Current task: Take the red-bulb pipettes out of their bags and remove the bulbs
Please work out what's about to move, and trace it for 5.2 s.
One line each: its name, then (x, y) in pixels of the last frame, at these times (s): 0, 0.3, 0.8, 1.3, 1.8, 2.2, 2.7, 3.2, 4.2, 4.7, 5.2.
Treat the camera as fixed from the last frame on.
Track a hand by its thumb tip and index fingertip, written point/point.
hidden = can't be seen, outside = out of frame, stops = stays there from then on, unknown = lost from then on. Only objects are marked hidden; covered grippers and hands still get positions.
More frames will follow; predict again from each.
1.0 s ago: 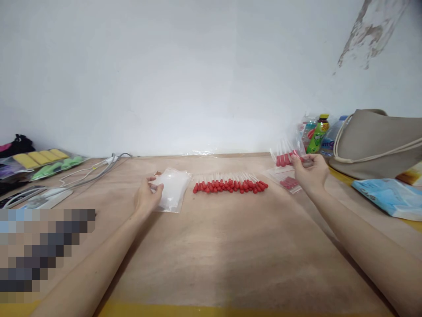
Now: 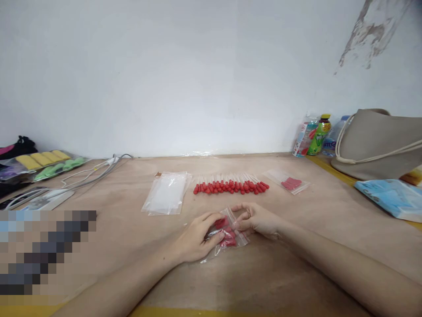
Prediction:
clear zip bag: (223, 234) (213, 244) (213, 240) (212, 236) (213, 233) (212, 232) (212, 231) (211, 226) (209, 223) (216, 216) (216, 215)
left hand: (224, 235)/(229, 219) (221, 222)/(231, 218) (223, 220)/(230, 222) (224, 217)/(232, 216) (223, 213)/(230, 215) (224, 215)/(231, 214) (224, 212)/(228, 215) (219, 207)/(222, 212) (217, 205)/(222, 203) (218, 223)/(220, 202) (220, 225)/(221, 204)
right hand: (234, 228)/(233, 212) (226, 233)/(231, 214) (226, 230)/(232, 213) (223, 224)/(235, 208) (229, 219)/(234, 205) (229, 219)/(234, 204) (229, 219)/(234, 205) (229, 216)/(225, 217) (232, 213)/(229, 217) (229, 209)/(222, 207) (224, 216)/(225, 207)

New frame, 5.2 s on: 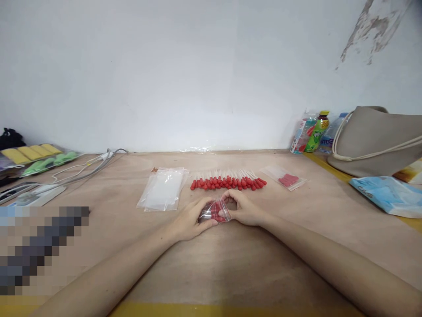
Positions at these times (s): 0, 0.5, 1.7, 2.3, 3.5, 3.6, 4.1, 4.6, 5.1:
red-bulb pipette bunch: hidden hidden (242, 192) (210, 172) hidden hidden hidden hidden hidden
red-bulb pipette bunch: hidden hidden hidden hidden (227, 205) (227, 203) (244, 182) (203, 169) hidden
right hand: (220, 213)/(222, 204) (219, 214)/(220, 207) (247, 190)/(244, 187) (212, 175)/(205, 171) (223, 214)/(222, 208) (224, 212)/(223, 205) (250, 178)/(246, 174) (205, 172)/(199, 170) (217, 176)/(208, 175)

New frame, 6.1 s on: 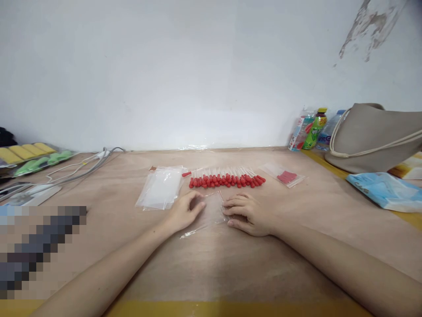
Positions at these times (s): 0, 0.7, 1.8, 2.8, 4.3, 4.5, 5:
clear zip bag: (208, 215) (167, 186) (160, 188) stops
clear zip bag: (284, 175) (284, 175) (284, 173) (287, 160) (212, 228) stops
left hand: (203, 203)/(204, 199) (153, 181)/(152, 175) (198, 174)/(194, 175) (198, 197)/(196, 196) (223, 208)/(228, 212) (221, 207)/(227, 209) (223, 210)/(225, 213)
right hand: (230, 224)/(223, 216) (233, 221)/(228, 216) (267, 172)/(267, 174) (291, 154)/(291, 160) (238, 216)/(230, 209) (234, 213)/(229, 213) (231, 217)/(231, 223)

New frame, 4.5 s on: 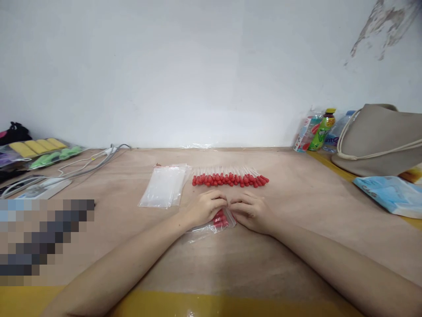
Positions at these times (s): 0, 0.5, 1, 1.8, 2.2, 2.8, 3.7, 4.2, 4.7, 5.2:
clear zip bag: (213, 225) (211, 225) (211, 217) (218, 207) stops
red-bulb pipette: hidden hidden hidden hidden hidden (235, 194) (237, 176) hidden hidden hidden
left hand: (222, 205)/(228, 207) (225, 209)/(226, 212) (218, 202)/(224, 204) (220, 218)/(222, 194) stops
right hand: (235, 212)/(230, 212) (233, 215)/(232, 222) (235, 216)/(230, 219) (233, 211)/(220, 203) (227, 215)/(222, 206) (236, 197)/(237, 192) (243, 177)/(234, 176) (234, 204)/(233, 206) (224, 217)/(224, 203) (227, 217)/(227, 209)

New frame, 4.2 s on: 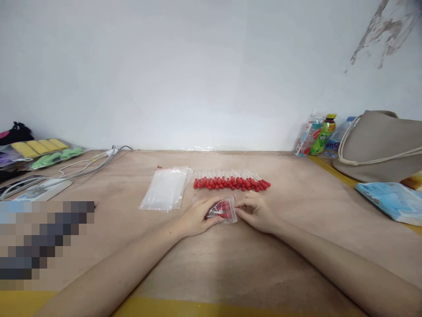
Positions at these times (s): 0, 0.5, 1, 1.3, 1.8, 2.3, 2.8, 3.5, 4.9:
red-bulb pipette bunch: hidden (226, 210) (229, 212) (236, 208) (239, 212) (255, 191) (267, 171) (258, 178) hidden
right hand: (236, 209)/(235, 211) (226, 221)/(226, 207) (229, 221)/(229, 214) (238, 218)/(233, 206) (244, 225)/(237, 206) (261, 191)/(257, 185) (265, 175)/(264, 168) (258, 179)/(254, 177) (260, 178)/(257, 178)

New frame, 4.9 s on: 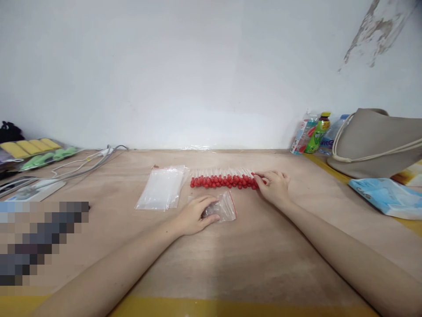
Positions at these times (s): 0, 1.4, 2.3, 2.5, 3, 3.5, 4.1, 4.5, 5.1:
clear zip bag: (219, 207) (211, 212) (157, 186) stops
red-bulb pipette: (257, 174) (278, 171) (245, 183) (233, 199) (233, 202) (227, 202) (225, 207) stops
left hand: (219, 217)/(221, 200) (204, 203)/(200, 201) (181, 186)/(175, 179) (180, 183)/(176, 177) (219, 208)/(222, 201) (224, 203)/(225, 203) (223, 206)/(225, 208) (222, 207)/(225, 209) (221, 208)/(224, 212)
right hand: (256, 176)/(254, 176) (280, 174)/(282, 172) (251, 187)/(249, 184) (239, 201)/(236, 200) (232, 202)/(231, 198) (225, 205)/(226, 202) (227, 208)/(225, 209) (228, 209)/(224, 208) (230, 211)/(225, 208)

